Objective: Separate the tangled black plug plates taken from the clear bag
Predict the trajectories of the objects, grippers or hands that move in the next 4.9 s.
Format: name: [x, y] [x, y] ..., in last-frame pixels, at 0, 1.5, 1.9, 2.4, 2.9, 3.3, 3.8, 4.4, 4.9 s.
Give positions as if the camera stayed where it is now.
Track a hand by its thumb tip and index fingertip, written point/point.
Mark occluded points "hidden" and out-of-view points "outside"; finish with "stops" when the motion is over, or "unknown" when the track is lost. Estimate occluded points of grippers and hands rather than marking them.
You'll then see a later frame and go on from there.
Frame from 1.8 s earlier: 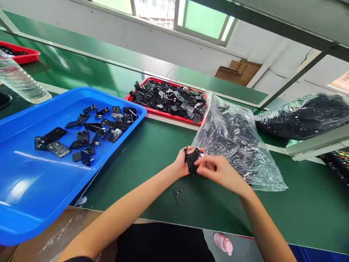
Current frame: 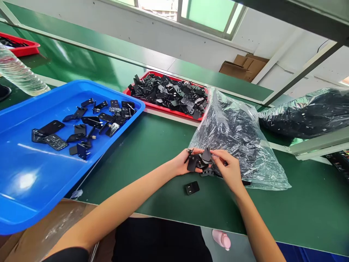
bunch of tangled black plug plates: [195, 162] [197, 166] stops
flat black plug plate: [206, 155] [211, 156] [212, 159] stops
left hand: [200, 152]/[206, 153] [206, 156]/[210, 154] [206, 155]/[210, 155] [207, 155]/[210, 156] [208, 157]/[211, 156] stops
right hand: [213, 157]/[209, 153] [216, 156]/[214, 151] [217, 155]/[214, 152] [215, 156]/[213, 151] [216, 155]/[215, 150] [215, 155]/[215, 150] [218, 155]/[213, 151] [220, 151]/[214, 152] [217, 154]/[212, 150]

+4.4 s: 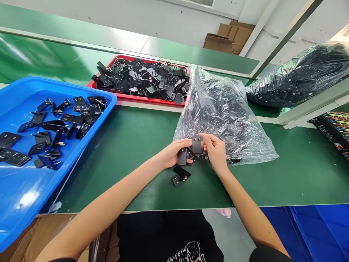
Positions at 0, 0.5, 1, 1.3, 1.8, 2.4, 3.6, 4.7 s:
bunch of tangled black plug plates: [185, 155] [186, 155] [185, 152] [185, 153] [187, 154] [184, 154] [179, 149] [185, 158]
black plug plate with metal prongs: [179, 179] [179, 179] [179, 179] [179, 179] [179, 179] [179, 179] [187, 155] hidden
flat black plug plate: [197, 145] [197, 145] [215, 142] [218, 145] [205, 144] hidden hidden [191, 142]
left hand: [194, 145]/[197, 144] [194, 144]/[196, 143] [188, 138]/[196, 140] [190, 140]/[197, 142] [194, 143]/[198, 141] [191, 142]/[198, 142] [185, 136]/[190, 135] [197, 146]/[196, 144]
right hand: [203, 136]/[199, 138] [201, 139]/[196, 136] [221, 134]/[217, 132] [219, 133]/[219, 132] [199, 142]/[198, 136] [202, 157]/[195, 157] [193, 152]/[196, 161] [197, 144]/[194, 144]

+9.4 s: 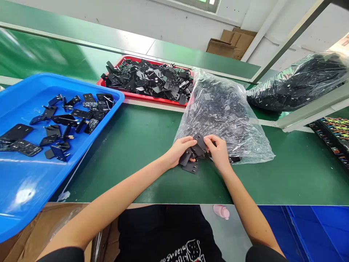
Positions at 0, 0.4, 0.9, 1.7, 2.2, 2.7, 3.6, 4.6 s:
left hand: [200, 142]/[197, 145] [198, 140]/[194, 144] [198, 140]/[195, 144] [197, 139]/[195, 141] [194, 135]/[193, 142] [196, 138]/[193, 142] [192, 134]/[192, 138] [190, 134]/[193, 137]

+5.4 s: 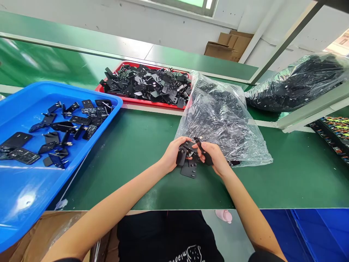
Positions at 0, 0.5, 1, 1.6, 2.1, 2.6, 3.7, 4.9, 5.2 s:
flat black plug plate: [199, 145] [197, 144] [197, 144] [196, 144] [197, 144] [197, 144] [197, 143] [209, 142] [207, 144]
right hand: [201, 143]/[193, 149] [199, 144]/[192, 149] [198, 145]/[192, 149] [198, 146]/[192, 148] [197, 146]/[192, 149] [199, 144]/[192, 147] [199, 146]/[201, 152] [204, 141]/[201, 146] [198, 150]/[202, 149]

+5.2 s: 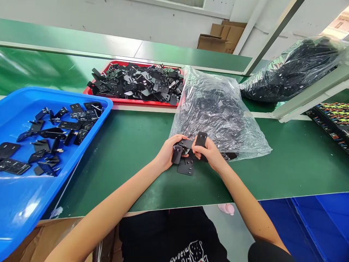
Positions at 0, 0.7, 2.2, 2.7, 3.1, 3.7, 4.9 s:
flat black plug plate: [201, 140] [193, 142] [188, 145] [188, 145] [195, 139] stops
right hand: [192, 147]/[196, 147] [190, 150]/[190, 144] [189, 150]/[187, 150] [189, 149]/[188, 151] [197, 137]/[196, 144] [199, 135]/[199, 141] [199, 136]/[199, 142]

